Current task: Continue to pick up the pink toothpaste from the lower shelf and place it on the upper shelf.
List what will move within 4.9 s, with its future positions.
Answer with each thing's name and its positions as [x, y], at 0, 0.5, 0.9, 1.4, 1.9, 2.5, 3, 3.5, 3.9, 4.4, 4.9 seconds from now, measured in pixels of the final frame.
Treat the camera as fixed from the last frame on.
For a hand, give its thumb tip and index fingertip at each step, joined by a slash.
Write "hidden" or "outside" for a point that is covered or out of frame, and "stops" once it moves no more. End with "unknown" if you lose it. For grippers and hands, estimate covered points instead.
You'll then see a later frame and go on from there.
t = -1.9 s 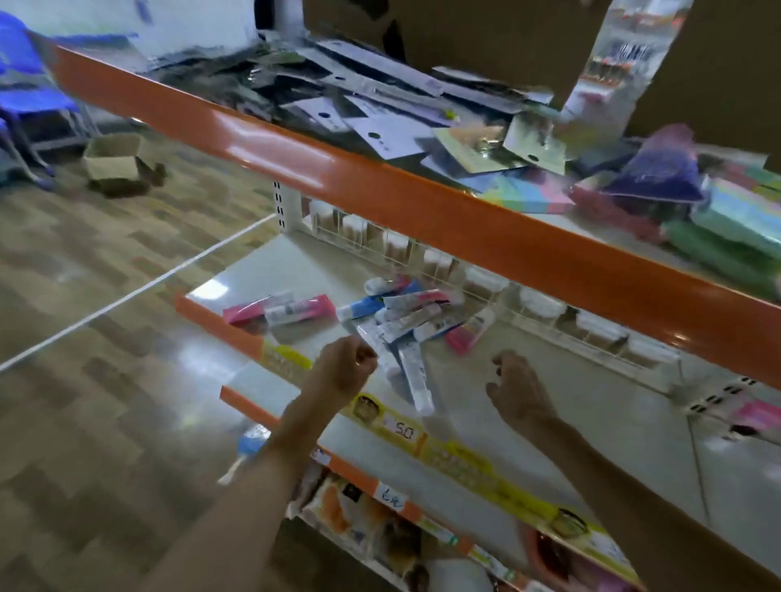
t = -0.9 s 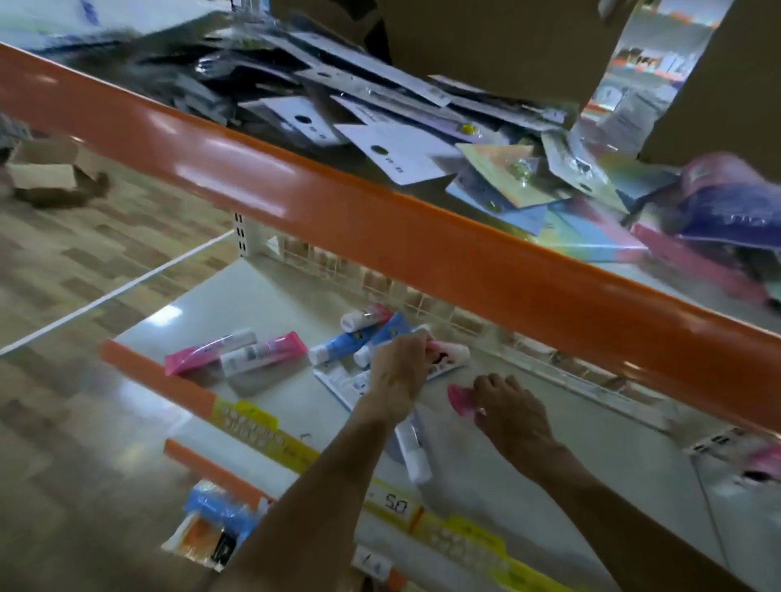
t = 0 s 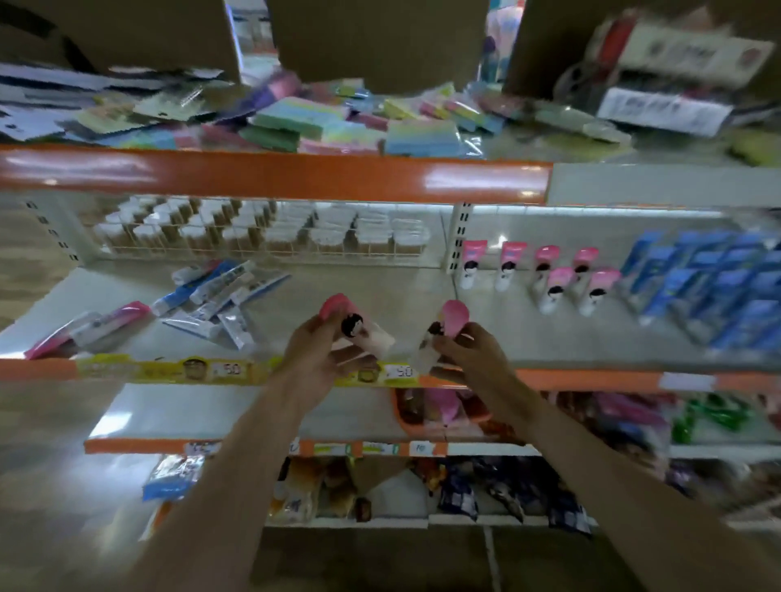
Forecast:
pink toothpaste tube with rounded end: [354, 325] [491, 316] [565, 290] [653, 305] [596, 301] [574, 319] stops
pink toothpaste tube with rounded end: [444, 332] [559, 324] [626, 292] [719, 313] [650, 308] [619, 321] stops
left hand: [353, 312]/[358, 319] [504, 330]/[476, 299] [578, 311]/[560, 300] [658, 319]/[639, 313] [593, 315]/[591, 305] [570, 330]/[569, 316] [577, 330]/[573, 314] [562, 343]/[535, 324] [428, 360]/[426, 353] [146, 392]/[146, 394] [51, 357]/[54, 353]
right hand: [432, 339]/[436, 335] [548, 327]/[545, 333] [619, 290]/[615, 319] [713, 321]/[706, 339] [642, 316]/[642, 315] [617, 330]/[616, 320] [622, 327]/[619, 320] [635, 354]/[642, 339] [502, 331]/[502, 326] [263, 351]/[265, 342] [168, 313]/[168, 302]

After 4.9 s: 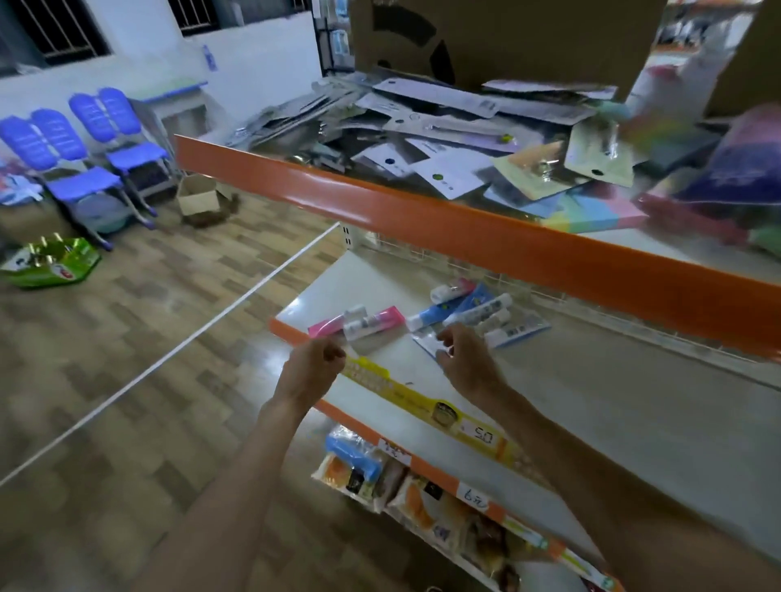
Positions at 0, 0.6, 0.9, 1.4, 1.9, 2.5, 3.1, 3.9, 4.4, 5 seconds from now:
pink toothpaste tube with flat end: [336, 322] [336, 322] [344, 319] [369, 293] [646, 463] outside outside outside outside outside
pink toothpaste tube with flat end: [373, 323] [366, 326] [365, 332] [439, 320] [734, 548] outside outside outside outside outside
left hand: [340, 362]/[342, 359] [320, 324]/[315, 317] [330, 325]/[322, 321] [369, 290]/[371, 289] [647, 440]/[656, 442] outside outside outside outside outside
right hand: [439, 353]/[441, 339] [381, 328]/[372, 313] [382, 336]/[373, 319] [429, 326]/[448, 324] [756, 556]/[733, 570] outside outside outside outside outside

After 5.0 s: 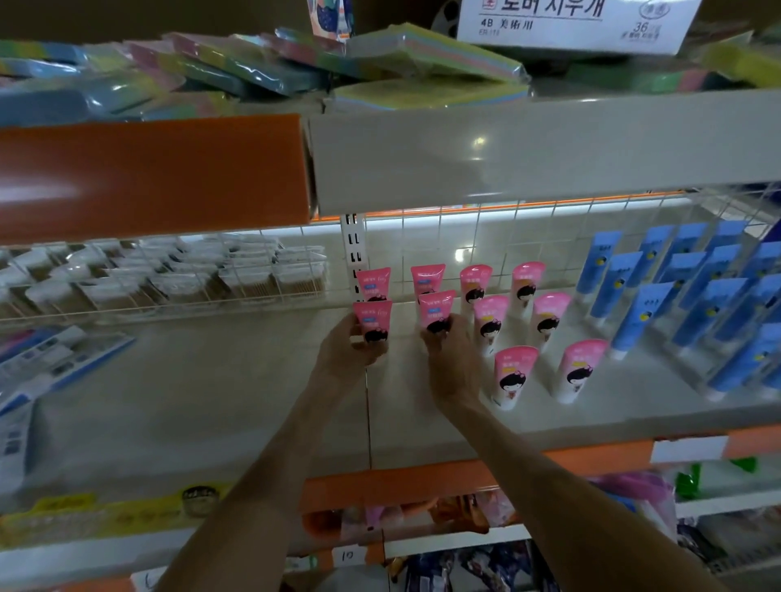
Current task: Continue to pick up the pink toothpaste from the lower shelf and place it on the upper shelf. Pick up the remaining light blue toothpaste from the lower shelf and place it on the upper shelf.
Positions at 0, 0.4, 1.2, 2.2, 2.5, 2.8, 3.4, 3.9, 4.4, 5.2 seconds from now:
pink toothpaste tube with flat end: outside outside outside outside outside outside outside outside [37, 424] [217, 374]
light blue toothpaste tube: [12, 449] [12, 449] [12, 449] [12, 449] [12, 449] [12, 449] [12, 449] [12, 449] [11, 449] [155, 382]
left hand: [382, 346]/[378, 324] [388, 351]/[380, 338] [333, 414]/[306, 387] outside outside outside outside outside outside [107, 395]/[137, 393]
right hand: [422, 325]/[434, 326] [429, 346]/[439, 337] [391, 421]/[411, 388] outside outside [3, 386]/[23, 373] [17, 386]/[48, 370] outside [30, 436]/[35, 450] [208, 387]/[230, 385]

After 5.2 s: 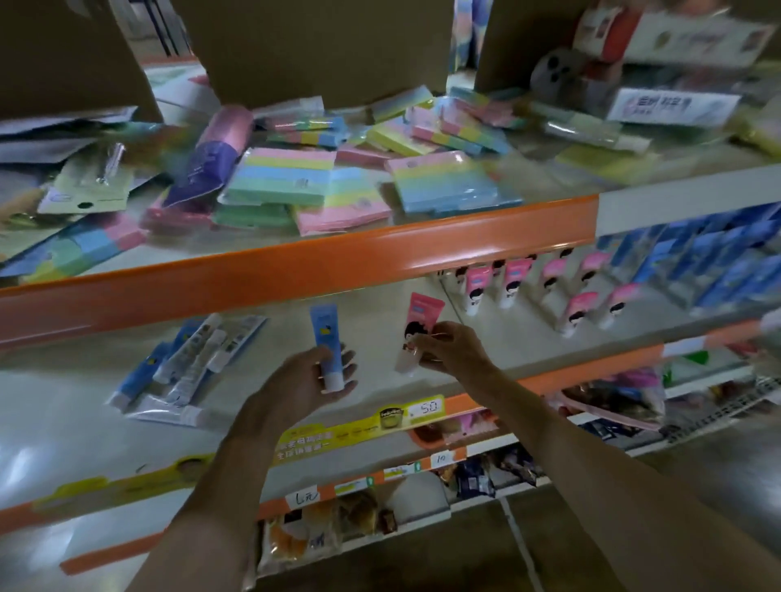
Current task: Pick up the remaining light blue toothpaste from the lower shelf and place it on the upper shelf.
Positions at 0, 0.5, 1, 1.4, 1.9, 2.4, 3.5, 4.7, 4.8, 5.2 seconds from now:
pink toothpaste tube with flat end: [417, 331] [566, 334] [548, 320] [535, 322] stops
light blue toothpaste tube: [328, 347] [453, 333] [463, 330] [451, 327] [462, 334] [498, 322] [719, 283] stops
left hand: [335, 355]/[347, 352] [466, 355]/[457, 346] [479, 347]/[468, 337] [464, 344]/[458, 333] [471, 351]/[465, 341] [502, 343]/[496, 332] [702, 298]/[696, 290] [688, 310]/[679, 297] stops
right hand: [413, 340]/[417, 339] [563, 341]/[567, 335] [551, 329]/[550, 314] [539, 327]/[534, 314] [542, 338]/[540, 318] [554, 365]/[554, 358] outside outside outside outside

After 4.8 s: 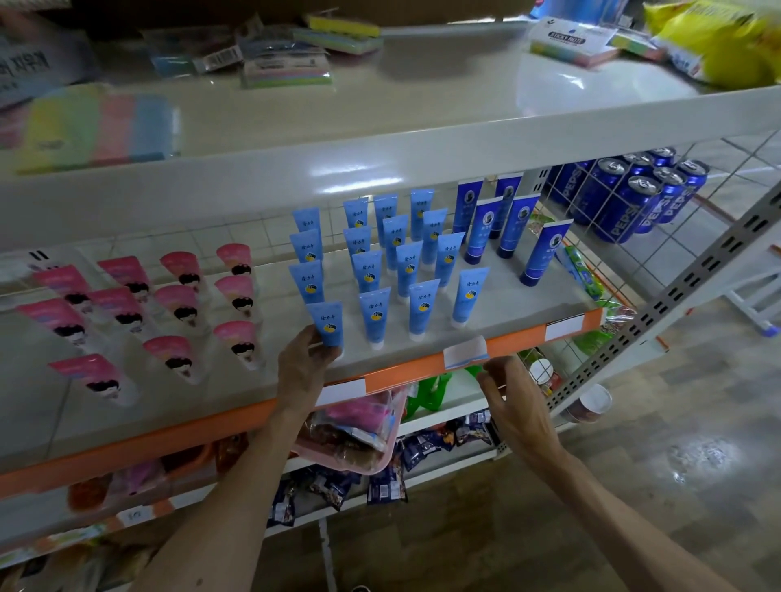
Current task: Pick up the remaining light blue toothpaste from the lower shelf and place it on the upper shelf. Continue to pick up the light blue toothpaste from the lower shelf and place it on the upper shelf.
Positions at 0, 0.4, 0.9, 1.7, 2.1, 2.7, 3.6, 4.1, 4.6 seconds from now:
light blue toothpaste tube: hidden hidden hidden hidden outside outside outside outside [93, 508]
left hand: [339, 348]/[332, 331] [340, 351]/[331, 332] [340, 355]/[325, 335] outside outside outside outside outside outside
right hand: [479, 375]/[484, 371] [467, 370]/[470, 363] [457, 371]/[462, 366] [143, 482]/[151, 484] outside outside outside outside [71, 539]/[88, 538]

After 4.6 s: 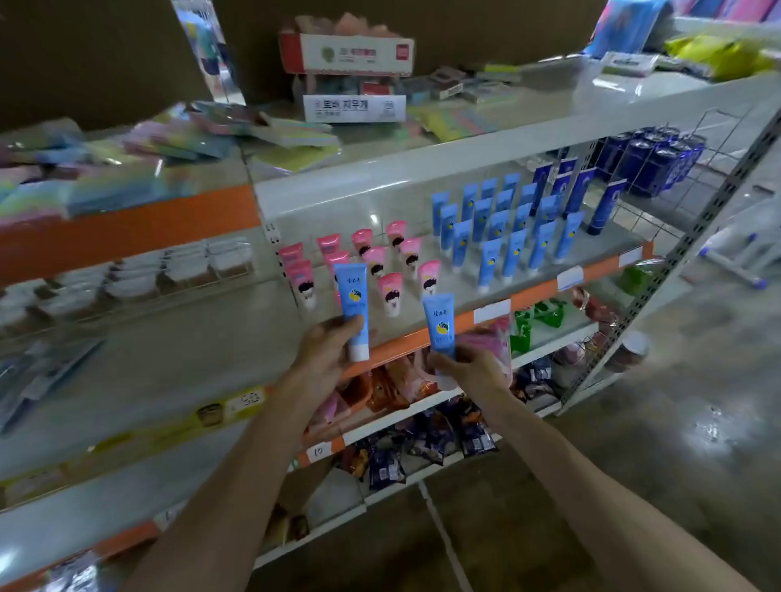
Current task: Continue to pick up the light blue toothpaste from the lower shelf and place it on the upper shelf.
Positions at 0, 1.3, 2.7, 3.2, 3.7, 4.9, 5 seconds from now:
light blue toothpaste tube: [354, 309] [425, 212] [418, 212] [416, 217] stops
light blue toothpaste tube: [442, 334] [459, 267] [428, 247] [424, 243] stops
left hand: [363, 322]/[365, 319] [437, 220]/[427, 214] [426, 224]/[419, 217] [411, 222]/[408, 218] [405, 225]/[396, 222] [407, 241]/[393, 224] [402, 245]/[390, 229]
right hand: [429, 356]/[432, 359] [459, 279]/[464, 273] [436, 253]/[438, 252] unknown

